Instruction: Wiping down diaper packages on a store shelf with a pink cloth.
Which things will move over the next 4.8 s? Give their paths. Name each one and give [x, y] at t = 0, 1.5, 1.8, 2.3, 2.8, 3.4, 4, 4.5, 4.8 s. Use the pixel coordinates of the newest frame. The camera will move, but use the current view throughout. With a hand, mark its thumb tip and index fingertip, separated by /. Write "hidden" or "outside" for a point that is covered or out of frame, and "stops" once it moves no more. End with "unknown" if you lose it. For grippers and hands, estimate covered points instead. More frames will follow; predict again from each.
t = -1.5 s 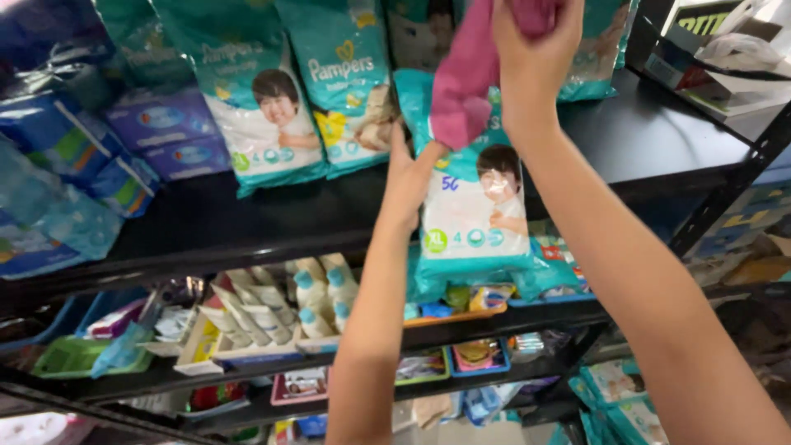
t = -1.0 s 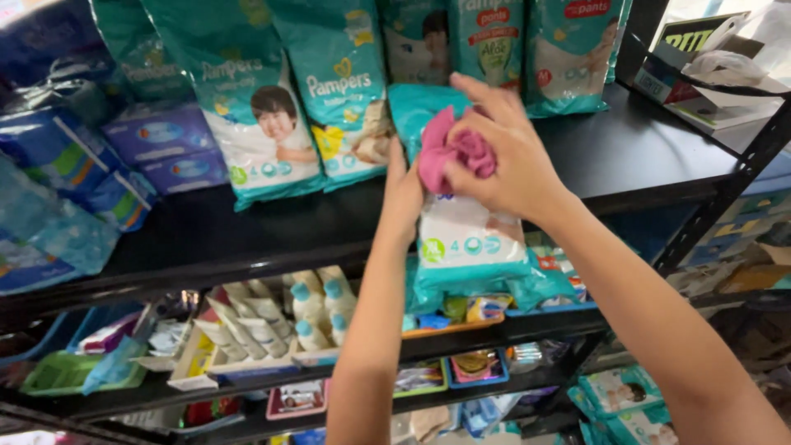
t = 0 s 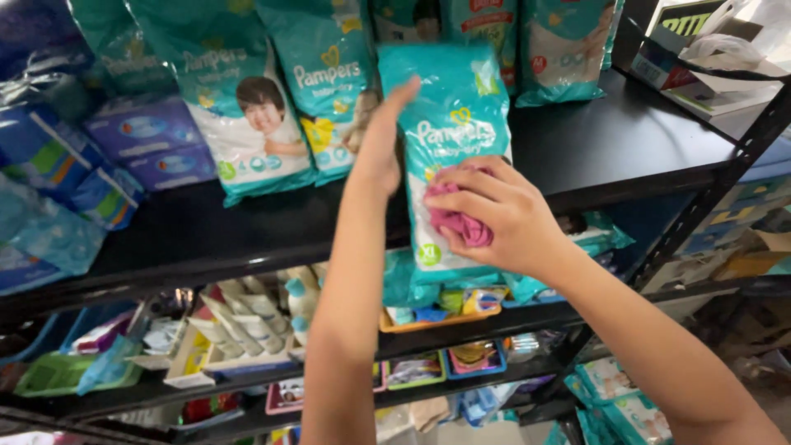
pink cloth: [457, 216] [490, 34] [518, 37] [519, 37] [470, 44] [415, 123] [429, 147] [436, 227] [440, 151]
left hand: [415, 85]/[424, 84] [371, 54]/[417, 47] [368, 55]/[414, 48] [368, 57]/[413, 48] [369, 56]/[420, 48] [367, 57]/[428, 68] [367, 56]/[417, 55] stops
right hand: [443, 225]/[432, 199] [484, 43]/[492, 4] [509, 39]/[527, 8] [503, 36]/[531, 13] [453, 47]/[469, 15] [402, 134]/[395, 103] [415, 172]/[406, 141] [435, 264]/[421, 244] [425, 183]/[419, 153]

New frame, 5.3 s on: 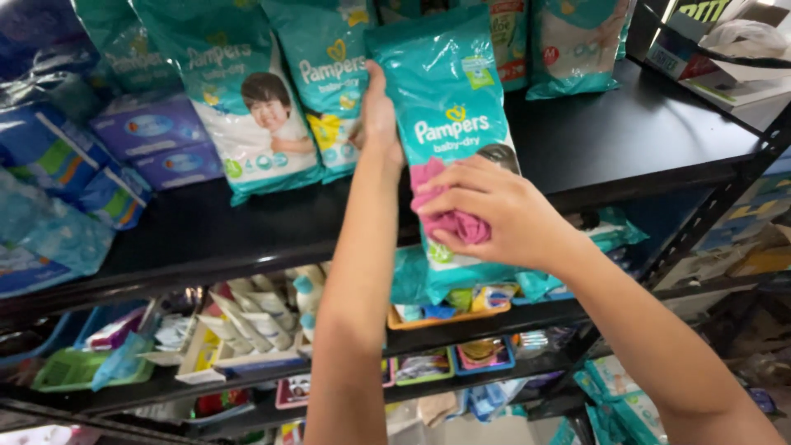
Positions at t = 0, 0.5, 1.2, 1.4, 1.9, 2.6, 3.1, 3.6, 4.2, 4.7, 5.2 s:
teal Pampers XL diaper pack: [454, 142] [454, 157] [460, 123] [465, 134] [468, 130] [474, 128] [475, 125] [477, 123] [477, 124] [477, 124] [487, 117]
pink cloth: [447, 208] [466, 169] [470, 163] [459, 209] [468, 249] [546, 226] [550, 152] [560, 208] [557, 141] [565, 207] [507, 182]
left hand: [371, 61]/[413, 58] [419, 101]/[424, 92] [441, 125]/[417, 100] [441, 124]/[420, 103] [447, 124]/[432, 103] [452, 125]/[434, 99] [456, 129]/[431, 97] stops
right hand: [433, 236]/[423, 211] [449, 186]/[448, 157] [455, 178]/[458, 149] [447, 226]/[446, 203] [462, 276]/[447, 271] [524, 232]/[540, 211] [530, 155]/[545, 136] [539, 213]/[555, 190] [538, 147]/[555, 125] [546, 213]/[562, 193] [489, 197]/[498, 179]

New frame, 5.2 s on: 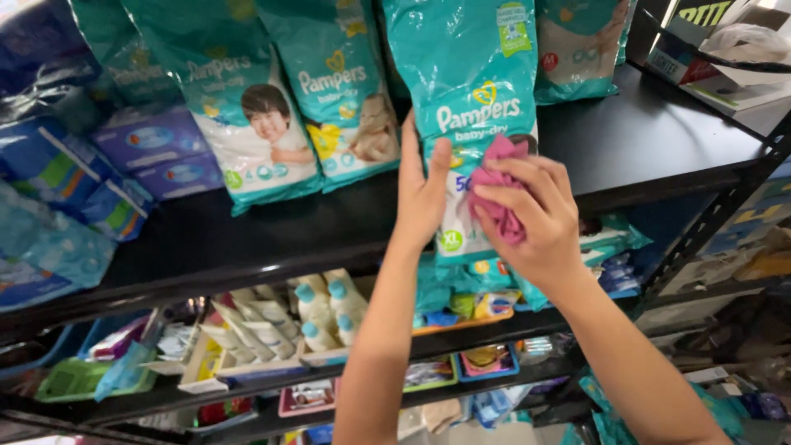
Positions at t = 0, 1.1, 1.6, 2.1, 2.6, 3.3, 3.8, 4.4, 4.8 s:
teal Pampers XL diaper pack: [477, 124] [484, 122] [481, 124] [482, 122] [482, 120] [487, 117] [506, 112] [447, 142] [434, 144]
pink cloth: [498, 189] [496, 222] [515, 187] [537, 163] [516, 148] [577, 148] [607, 145] [520, 169] [459, 219]
left hand: [446, 140]/[425, 103] [443, 142]/[427, 105] [446, 140]/[429, 107] [448, 140]/[430, 106] [445, 140]/[428, 106] [436, 134]/[420, 101] [511, 131]/[415, 83] [430, 141]/[451, 111] [381, 144]/[428, 124]
right hand: [481, 204]/[488, 186] [478, 234]/[486, 222] [491, 202]/[503, 185] [514, 171]/[535, 153] [492, 159]/[509, 138] [583, 133]/[580, 110] [616, 131]/[609, 103] [497, 187]/[538, 144] [437, 240]/[448, 208]

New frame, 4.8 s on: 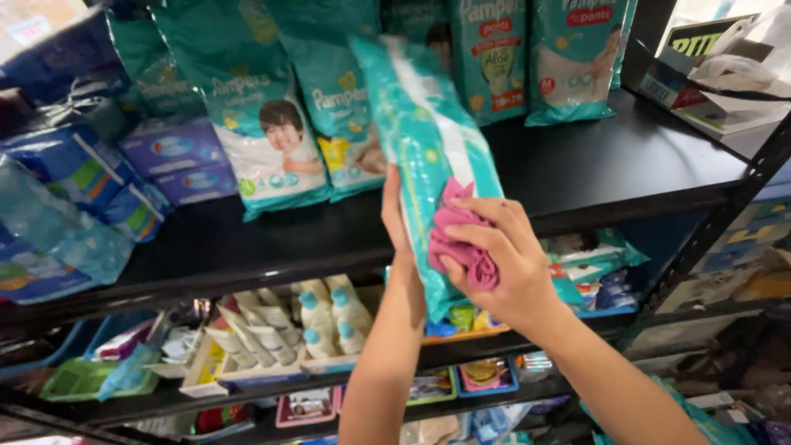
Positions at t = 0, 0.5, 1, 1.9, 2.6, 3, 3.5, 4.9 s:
teal Pampers XL diaper pack: [442, 167] [462, 154] [450, 144] [444, 152] [452, 154] [450, 159] [449, 153] [455, 152]
pink cloth: [463, 239] [451, 225] [480, 182] [465, 170] [447, 258] [447, 281] [482, 277] [497, 261]
left hand: [392, 166]/[437, 148] [436, 168]/[415, 131] [426, 176]/[392, 133] [418, 168]/[410, 137] [417, 165]/[409, 139] [414, 162]/[407, 142] [416, 165]/[402, 143] [421, 171]/[404, 142]
right hand: [442, 258]/[454, 228] [442, 247]/[445, 222] [461, 209]/[464, 185] [451, 198]/[446, 175] [443, 278]/[435, 268] [449, 305]/[439, 309] [473, 300]/[468, 300] [481, 277]/[490, 272]

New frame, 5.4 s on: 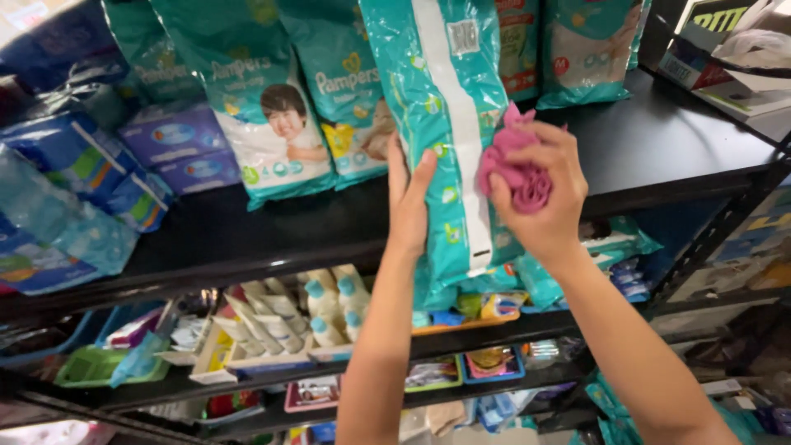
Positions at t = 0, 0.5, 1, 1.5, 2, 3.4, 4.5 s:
teal Pampers XL diaper pack: [460, 133] [458, 129] [455, 129] [439, 133] [441, 142] [466, 152] [461, 165]
pink cloth: [517, 162] [536, 192] [477, 177] [466, 174] [449, 155] [404, 58] [478, 97]
left hand: [428, 154]/[408, 122] [425, 151]/[403, 121] [427, 153]/[405, 120] [413, 139]/[407, 116] [413, 147]/[402, 121] [433, 162]/[409, 118] [433, 158]/[395, 104]
right hand: [493, 176]/[515, 155] [518, 200]/[541, 176] [462, 206]/[470, 184] [457, 195]/[465, 172] [438, 180]/[442, 153] [400, 76]/[398, 45] [461, 126]/[471, 100]

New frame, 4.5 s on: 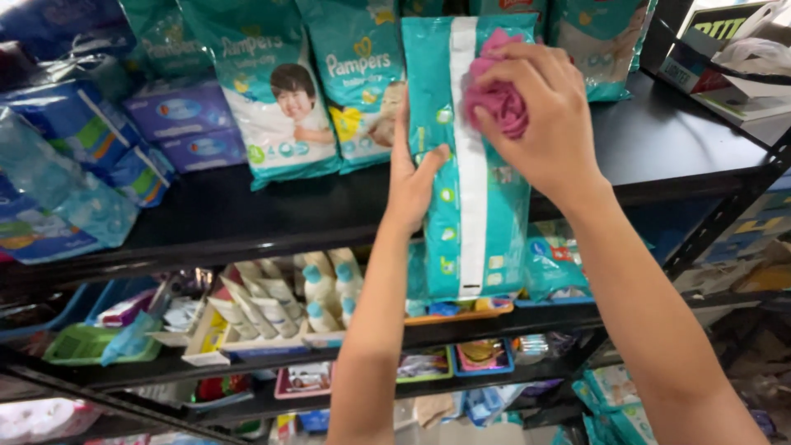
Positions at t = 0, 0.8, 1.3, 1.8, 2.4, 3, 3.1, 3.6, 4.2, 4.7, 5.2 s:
teal Pampers XL diaper pack: [472, 158] [468, 169] [465, 167] [468, 170] [462, 119] [470, 121] [469, 123] [470, 124] [467, 125] [476, 125] [476, 128]
pink cloth: [497, 89] [492, 130] [475, 211] [496, 198] [507, 160] [484, 153] [485, 130] [483, 186] [493, 109] [509, 174] [498, 252]
left hand: [445, 150]/[409, 94] [435, 147]/[404, 92] [432, 143]/[403, 106] [454, 168]/[413, 121] [441, 135]/[433, 110] [445, 125]/[443, 109] [445, 125]/[443, 110] [446, 127]/[435, 111] [452, 130]/[443, 120] stops
right hand: [478, 117]/[490, 91] [477, 152]/[487, 128] [465, 236]/[469, 211] [477, 213]/[492, 191] [486, 171]/[509, 152] [468, 176]/[475, 155] [469, 150]/[479, 126] [472, 205]/[480, 184] [476, 127]/[492, 108] [493, 191]/[504, 171] [484, 260]/[492, 263]

